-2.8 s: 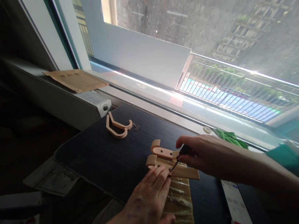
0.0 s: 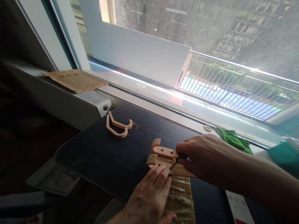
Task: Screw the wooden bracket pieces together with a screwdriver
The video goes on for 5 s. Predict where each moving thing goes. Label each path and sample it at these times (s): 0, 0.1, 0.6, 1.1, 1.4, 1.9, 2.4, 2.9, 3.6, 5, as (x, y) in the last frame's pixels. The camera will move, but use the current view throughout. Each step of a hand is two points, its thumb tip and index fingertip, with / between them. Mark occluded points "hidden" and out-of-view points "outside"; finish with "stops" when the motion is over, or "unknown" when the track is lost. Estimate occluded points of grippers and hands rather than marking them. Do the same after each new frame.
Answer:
left hand: (176, 214)/(174, 179) (177, 214)/(174, 178) (176, 212)/(174, 177) (176, 212)/(174, 178) (176, 213)/(174, 178) (176, 213)/(174, 178) (176, 212)/(174, 177) (176, 214)/(174, 179) (176, 213)/(174, 179) (168, 173)/(180, 159)
right hand: (186, 159)/(188, 165) (185, 158)/(187, 163) (190, 155)/(186, 162) (191, 158)/(188, 167) (187, 158)/(193, 168) (190, 158)/(185, 164) (192, 158)/(184, 162) (188, 160)/(190, 164) (188, 158)/(186, 161) unknown

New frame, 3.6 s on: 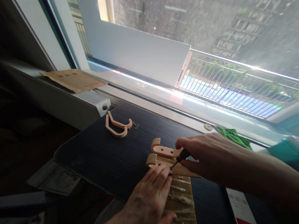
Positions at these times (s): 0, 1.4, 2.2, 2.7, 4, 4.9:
black-handled screwdriver: (181, 157) hidden (216, 180) (200, 205) (194, 172) (189, 169)
left hand: (176, 214)/(174, 179) (168, 173)/(180, 158) (149, 181)/(146, 160) (155, 193)/(156, 170) (154, 182)/(157, 164) (155, 187)/(158, 167)

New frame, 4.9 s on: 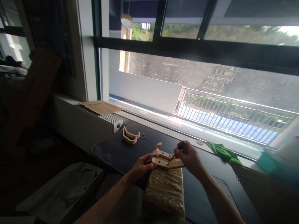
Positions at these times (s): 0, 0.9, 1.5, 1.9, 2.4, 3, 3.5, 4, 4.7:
black-handled screwdriver: (177, 151) (172, 151) (173, 152) (174, 152) (174, 154) (172, 157) (172, 163) (171, 164) (169, 165)
small metal screw: (167, 165) (168, 165) (168, 165) (168, 165) (167, 165) (166, 170) (165, 176) stops
left hand: (157, 164)/(159, 156) (156, 165)/(158, 156) (156, 166)/(158, 156) (156, 166)/(159, 156) (156, 168)/(159, 157) (154, 174)/(157, 161) (153, 180)/(156, 165) stops
right hand: (175, 149)/(177, 147) (170, 153)/(171, 146) (171, 151)/(174, 146) (172, 151)/(175, 147) (172, 153)/(175, 149) (171, 157)/(172, 152) (170, 162)/(172, 156) (172, 168)/(171, 164) (170, 166)/(168, 166)

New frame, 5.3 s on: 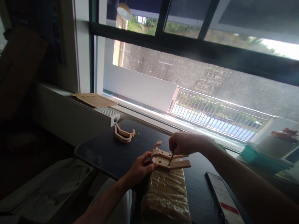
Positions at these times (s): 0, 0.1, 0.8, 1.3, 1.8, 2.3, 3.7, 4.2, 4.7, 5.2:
right hand: (171, 152)/(171, 149) (172, 153)/(172, 151) (177, 152)/(179, 153) (178, 153)/(177, 152) (182, 152)/(177, 149) (177, 151)/(177, 151) (173, 146)/(174, 145) stops

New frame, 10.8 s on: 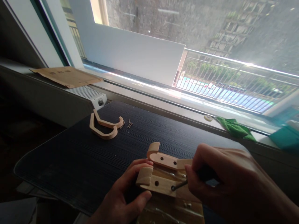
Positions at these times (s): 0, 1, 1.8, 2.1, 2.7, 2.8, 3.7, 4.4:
black-handled screwdriver: (199, 176) (209, 173) (241, 134) (210, 154) (196, 152) (195, 152) (194, 149) (197, 154)
small metal screw: (173, 188) (173, 179) (173, 179) (177, 166) (179, 167) (179, 168) (183, 168) (185, 169)
left hand: (146, 192)/(152, 169) (152, 190)/(141, 158) (188, 163)/(186, 160) (179, 172)/(176, 172) (178, 171)/(174, 172) (178, 171)/(175, 172) (152, 177)/(162, 160) (153, 177)/(167, 158)
right hand: (194, 169)/(202, 179) (224, 185)/(214, 171) (251, 118)/(242, 126) (207, 143)/(205, 145) (195, 144)/(194, 147) (194, 144)/(193, 146) (194, 140)/(185, 131) (197, 146)/(191, 147)

